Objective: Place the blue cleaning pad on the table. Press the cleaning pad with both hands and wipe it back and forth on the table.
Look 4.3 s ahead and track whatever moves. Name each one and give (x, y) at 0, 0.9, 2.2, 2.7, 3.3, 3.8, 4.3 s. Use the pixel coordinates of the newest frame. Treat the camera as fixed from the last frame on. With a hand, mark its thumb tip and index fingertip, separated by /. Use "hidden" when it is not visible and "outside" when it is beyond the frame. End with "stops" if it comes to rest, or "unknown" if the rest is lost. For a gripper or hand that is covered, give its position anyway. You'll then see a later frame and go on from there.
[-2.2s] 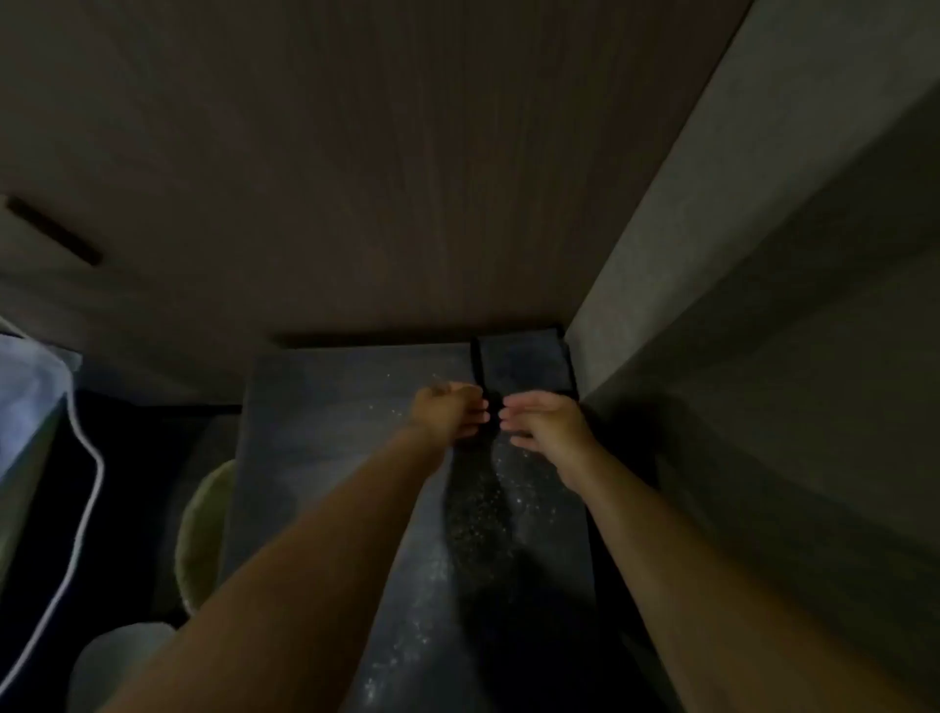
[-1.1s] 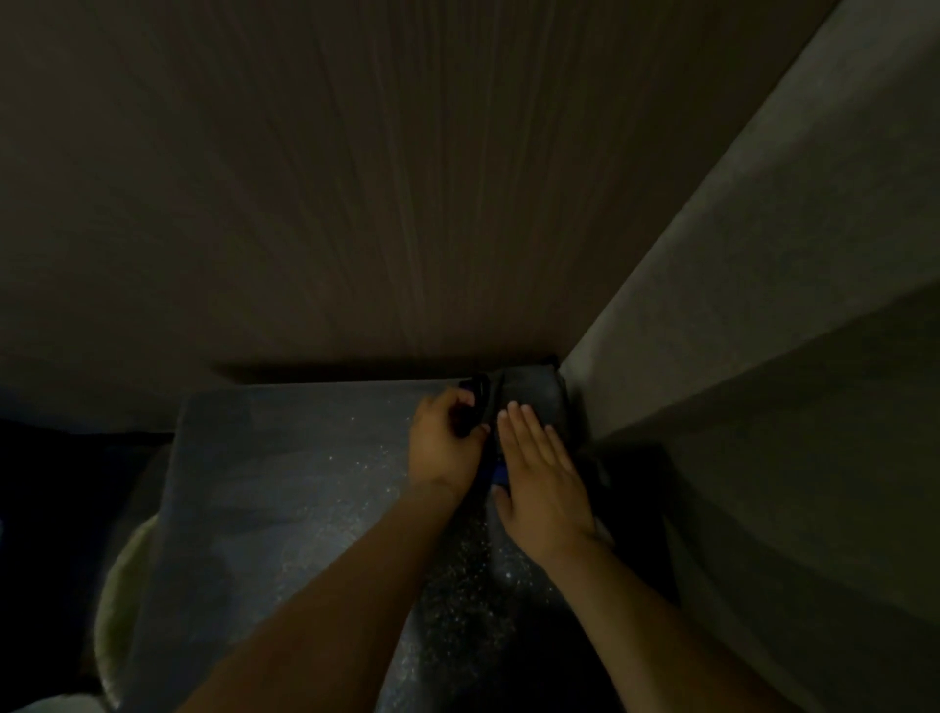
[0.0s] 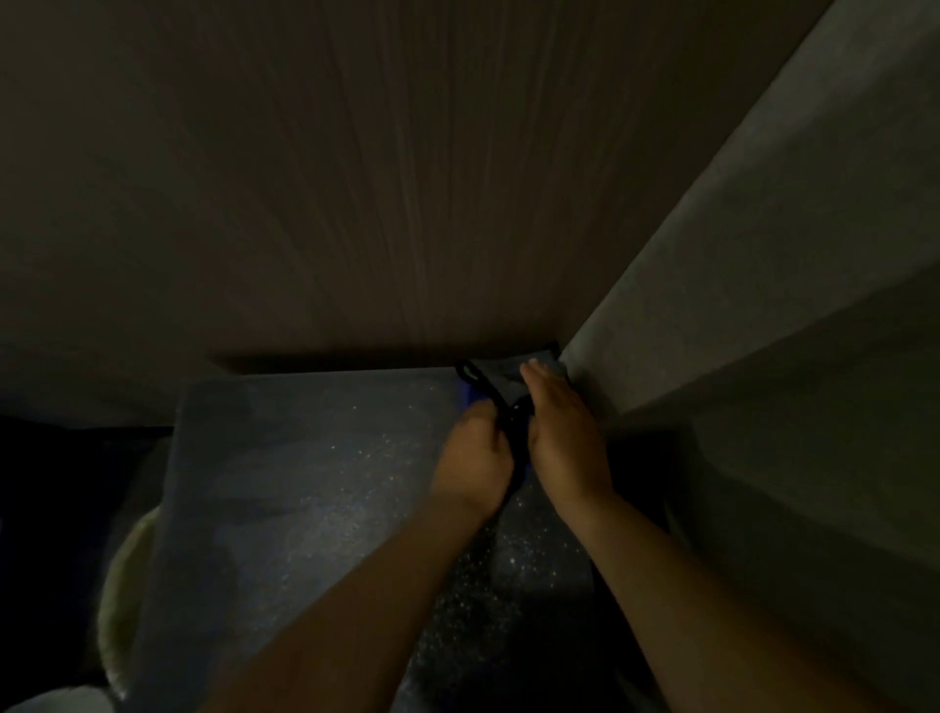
blue cleaning pad with black trim: (476, 400) (430, 409) (408, 412) (413, 403) (366, 401) (268, 406) (222, 409)
gray and green cleaning pad with black trim: (517, 382) (530, 339) (519, 399) stops
left hand: (491, 428)/(508, 432) (453, 485)/(428, 408) (440, 476)/(410, 404) (443, 486)/(409, 398) (385, 472)/(355, 396) (288, 475)/(256, 397) (240, 479)/(207, 400)
right hand: (543, 398)/(532, 350) (557, 351)/(548, 297) (431, 451)/(425, 380) (422, 452)/(418, 387) (363, 466)/(362, 389) (266, 451)/(264, 387) (224, 459)/(216, 391)

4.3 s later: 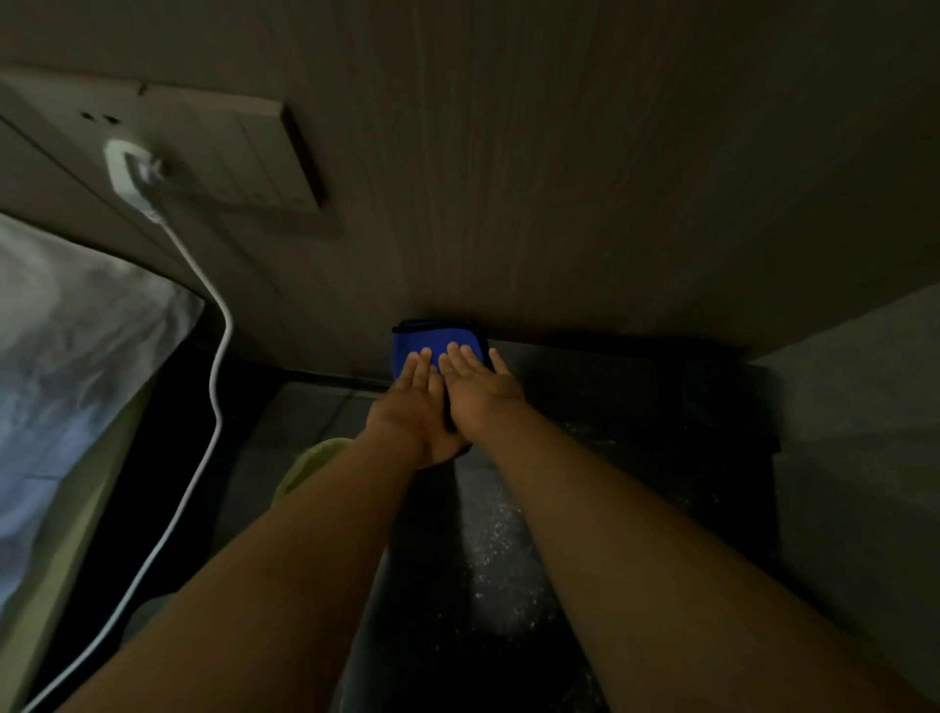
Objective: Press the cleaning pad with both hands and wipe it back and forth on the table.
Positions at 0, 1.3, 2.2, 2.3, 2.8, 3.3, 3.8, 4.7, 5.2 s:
blue cleaning pad with black trim: (439, 363) (442, 428) (588, 434) (607, 437) (615, 438) (612, 480) (644, 494) (756, 506) (767, 504)
left hand: (474, 429)/(441, 352) (485, 521)/(445, 424) (631, 531)/(592, 427) (652, 537)/(613, 433) (652, 539)/(619, 435) (636, 585)/(614, 480) (678, 607)/(649, 499) (801, 620)/(764, 502) (810, 630)/(774, 502)
right hand: (450, 408)/(442, 346) (457, 484)/(446, 417) (598, 489)/(591, 422) (618, 497)/(610, 426) (625, 505)/(618, 430) (619, 538)/(615, 471) (649, 559)/(648, 484) (767, 559)/(757, 495) (770, 565)/(769, 496)

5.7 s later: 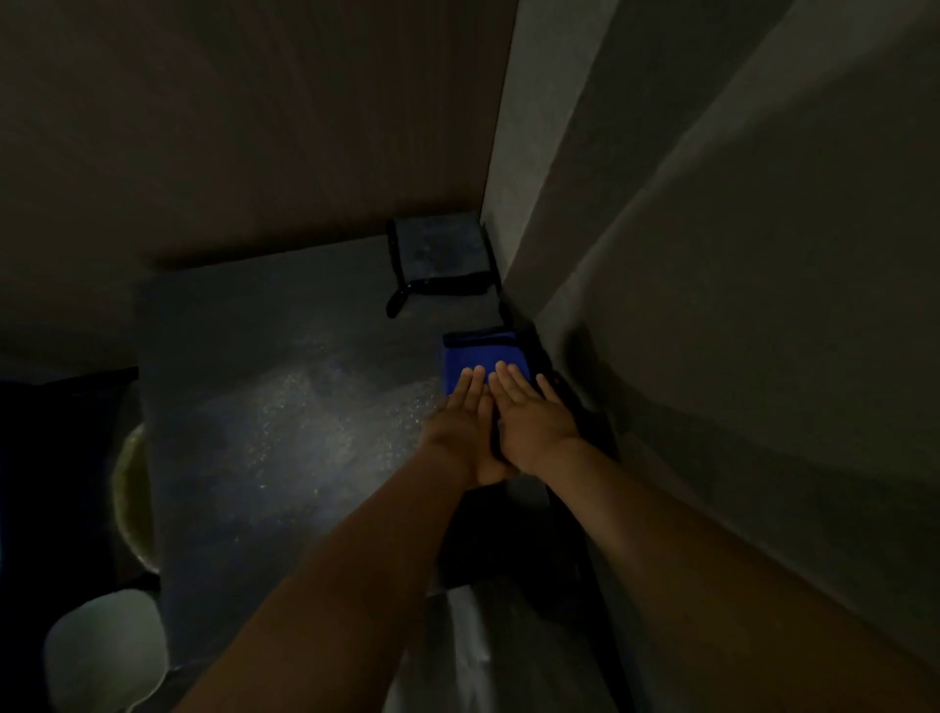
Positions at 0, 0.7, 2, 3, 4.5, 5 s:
blue cleaning pad with black trim: (486, 368) (427, 381) (319, 400) (159, 463) (210, 398) (165, 427)
left hand: (525, 463)/(494, 370) (452, 475)/(431, 387) (336, 486)/(310, 402) (198, 542)/(157, 467) (258, 474)/(212, 400) (224, 505)/(171, 427)
right hand: (495, 415)/(492, 365) (425, 431)/(433, 380) (314, 444)/(334, 396) (163, 512)/(174, 452) (218, 442)/(224, 394) (174, 472)/(178, 419)

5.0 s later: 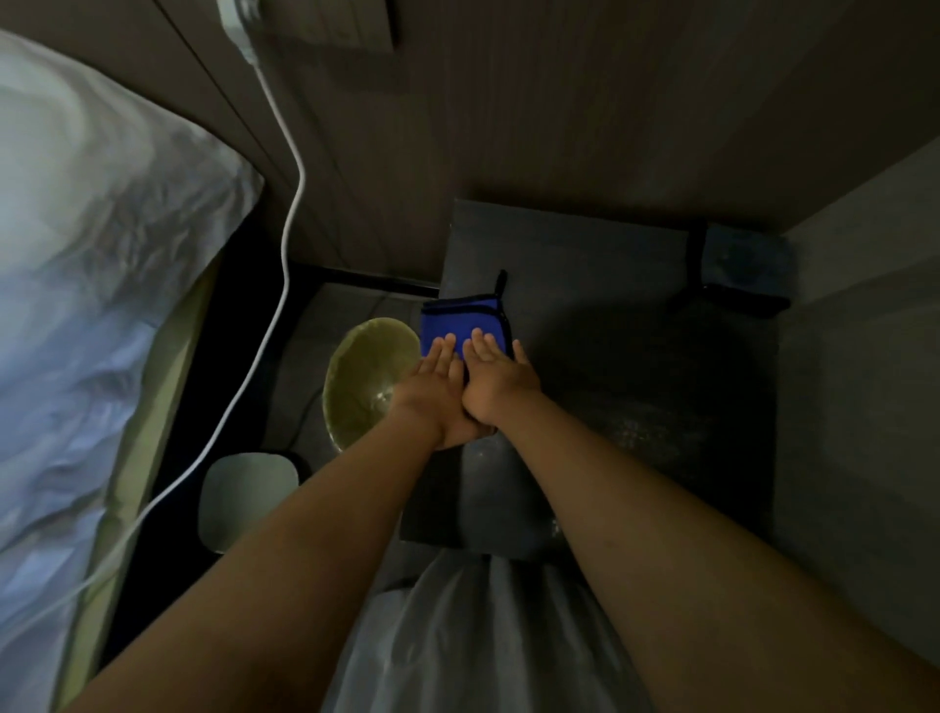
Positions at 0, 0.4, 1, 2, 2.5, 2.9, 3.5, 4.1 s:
blue cleaning pad with black trim: (464, 335) (462, 405) (507, 411) (678, 429) (746, 442) (750, 479) (692, 484) (548, 465)
left hand: (499, 421)/(463, 337) (490, 498)/(458, 411) (541, 512)/(507, 417) (705, 534)/(675, 435) (774, 556)/(745, 448) (777, 599)/(745, 488) (702, 593)/(685, 491) (550, 563)/(538, 468)
right hand: (461, 376)/(466, 332) (464, 452)/(467, 402) (518, 467)/(515, 407) (678, 481)/(680, 425) (745, 505)/(748, 437) (747, 536)/(750, 478) (680, 537)/(691, 481) (533, 519)/(549, 461)

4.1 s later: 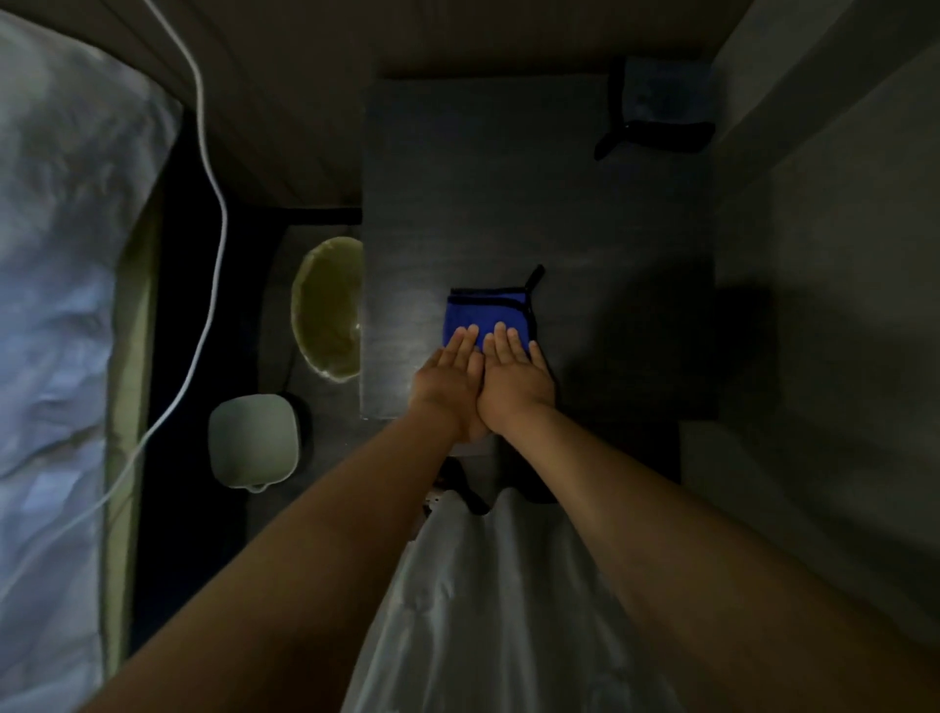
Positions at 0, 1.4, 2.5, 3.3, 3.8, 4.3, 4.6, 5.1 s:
blue cleaning pad with black trim: (488, 326) (385, 357) (450, 389) (617, 375) (682, 385) (683, 376) (665, 322) (631, 246)
left hand: (499, 414)/(481, 333) (411, 448)/(388, 367) (475, 468)/(452, 389) (636, 461)/(618, 376) (698, 471)/(684, 389) (698, 462)/(685, 382) (691, 397)/(664, 326) (656, 324)/(630, 253)
right hand: (479, 377)/(490, 325) (389, 417)/(392, 356) (466, 457)/(458, 386) (623, 442)/(621, 370) (693, 445)/(688, 380) (686, 429)/(688, 373) (673, 365)/(667, 318) (636, 299)/(633, 248)

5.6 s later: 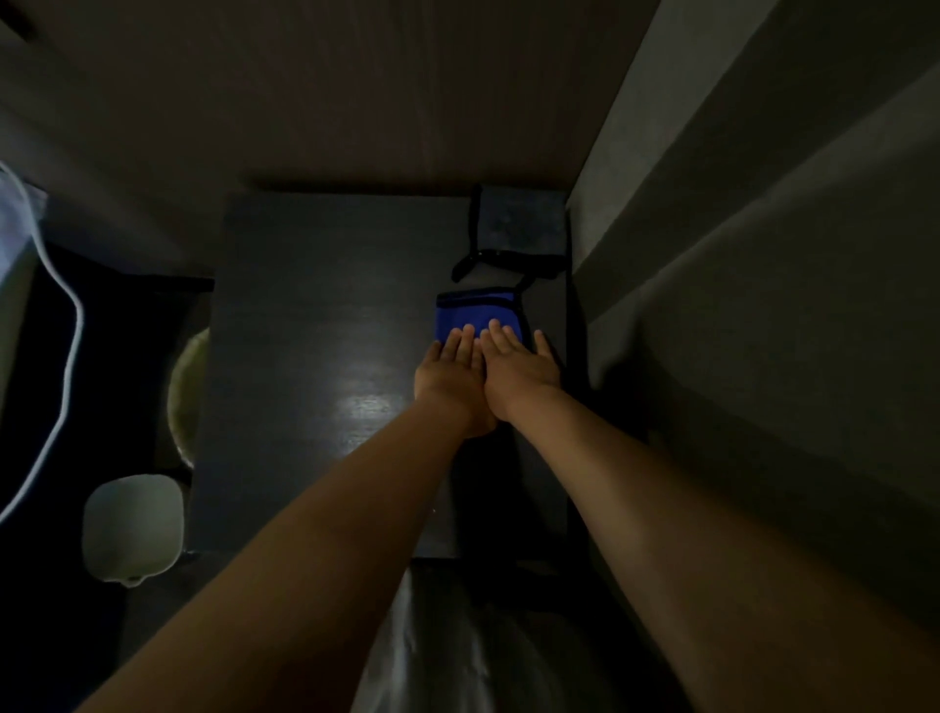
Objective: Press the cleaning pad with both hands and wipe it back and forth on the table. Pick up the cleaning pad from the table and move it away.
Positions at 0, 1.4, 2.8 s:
blue cleaning pad with black trim: (479, 325) (480, 319) (510, 223)
left hand: (504, 403)/(481, 330) (444, 311)/(439, 322) (479, 211)/(470, 216)
right hand: (487, 378)/(486, 325) (520, 309)/(529, 327) (574, 208)/(577, 214)

